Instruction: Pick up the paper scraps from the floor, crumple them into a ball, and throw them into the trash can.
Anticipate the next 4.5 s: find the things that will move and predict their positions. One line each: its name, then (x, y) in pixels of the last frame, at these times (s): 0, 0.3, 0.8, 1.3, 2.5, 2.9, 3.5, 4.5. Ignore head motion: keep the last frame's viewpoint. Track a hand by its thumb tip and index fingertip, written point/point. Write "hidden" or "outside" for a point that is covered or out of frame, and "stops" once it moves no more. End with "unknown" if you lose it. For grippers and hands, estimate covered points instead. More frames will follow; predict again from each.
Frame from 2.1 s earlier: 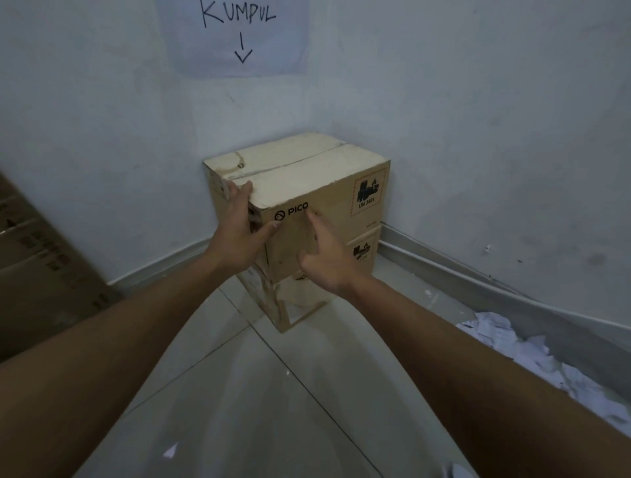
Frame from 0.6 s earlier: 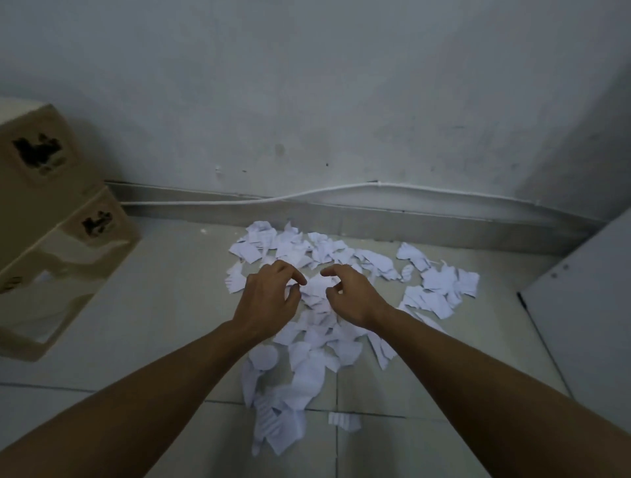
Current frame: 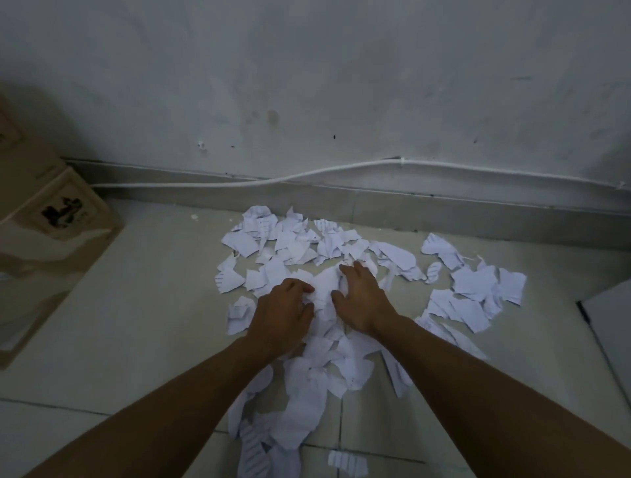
bunch of white paper scraps: (286, 251) (283, 253) (252, 260) (258, 275) (216, 248) (121, 233) outside hidden
left hand: (312, 300)/(310, 288) (269, 248)/(264, 241) (240, 252)/(215, 238) (239, 256)/(236, 248) (189, 225)/(215, 230) unknown
right hand: (332, 290)/(342, 265) (308, 249)/(308, 239) (249, 228)/(249, 214) (249, 258)/(254, 231) (186, 247)/(188, 237) (64, 235)/(65, 213) unknown

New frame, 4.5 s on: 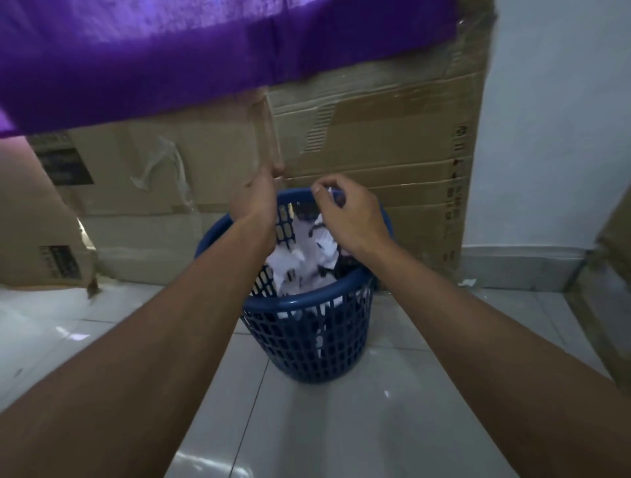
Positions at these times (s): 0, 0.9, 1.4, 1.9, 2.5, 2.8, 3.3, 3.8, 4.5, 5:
left hand: (278, 166)/(286, 173) (443, 179)/(461, 174) outside outside outside outside outside unknown
right hand: (316, 184)/(313, 187) (501, 200)/(491, 208) outside outside outside outside unknown

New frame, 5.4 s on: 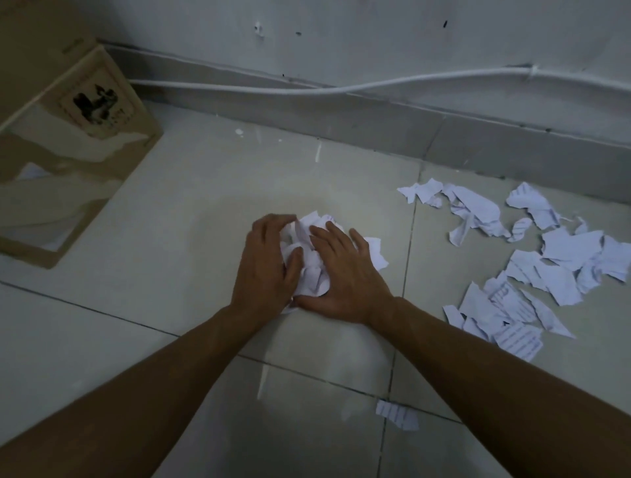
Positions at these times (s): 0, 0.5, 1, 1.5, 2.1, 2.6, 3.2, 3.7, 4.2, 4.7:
bunch of white paper scraps: (310, 261) (312, 262) (302, 254) (237, 188) outside hidden hidden outside stops
left hand: (297, 246)/(288, 222) (301, 242)/(312, 233) (281, 224)/(296, 216) (185, 150)/(211, 142) unknown
right hand: (292, 288)/(308, 232) (282, 294)/(302, 231) (285, 269)/(292, 235) (200, 222)/(201, 169) unknown

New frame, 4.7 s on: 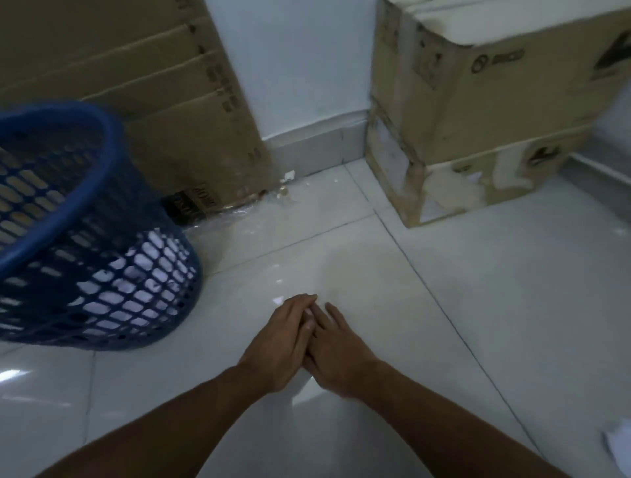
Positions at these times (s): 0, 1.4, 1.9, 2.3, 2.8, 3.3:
left hand: (309, 319)/(314, 295) outside outside outside outside outside
right hand: (299, 353)/(294, 324) outside outside outside outside outside

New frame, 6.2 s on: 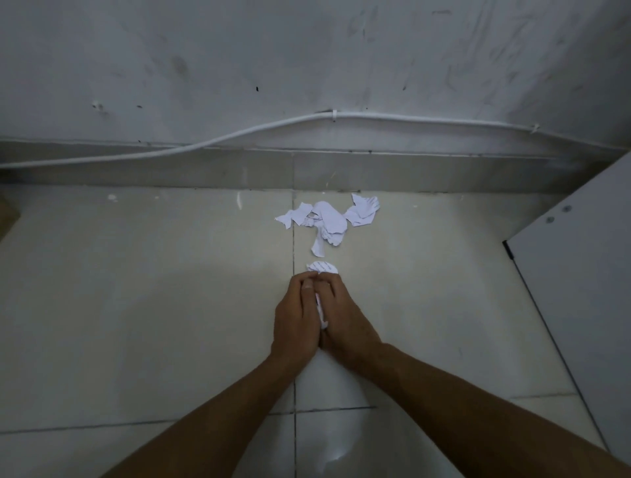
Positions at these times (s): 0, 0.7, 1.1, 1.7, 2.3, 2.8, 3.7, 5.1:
bunch of white paper scraps: (318, 301) (162, 239) outside hidden hidden hidden hidden hidden
left hand: (307, 283)/(320, 280) (69, 226)/(102, 239) outside unknown
right hand: (310, 317)/(306, 280) (83, 260)/(71, 237) outside unknown

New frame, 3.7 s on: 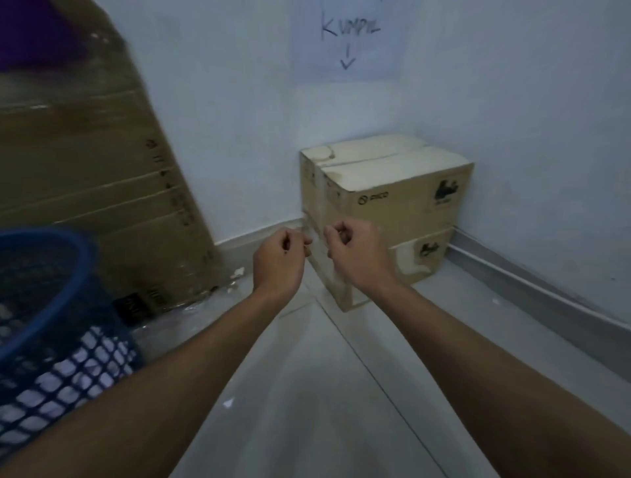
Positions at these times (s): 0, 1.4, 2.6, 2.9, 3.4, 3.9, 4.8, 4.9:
left hand: (294, 228)/(311, 242) outside outside outside outside outside outside outside
right hand: (327, 225)/(328, 244) outside outside outside outside outside outside outside

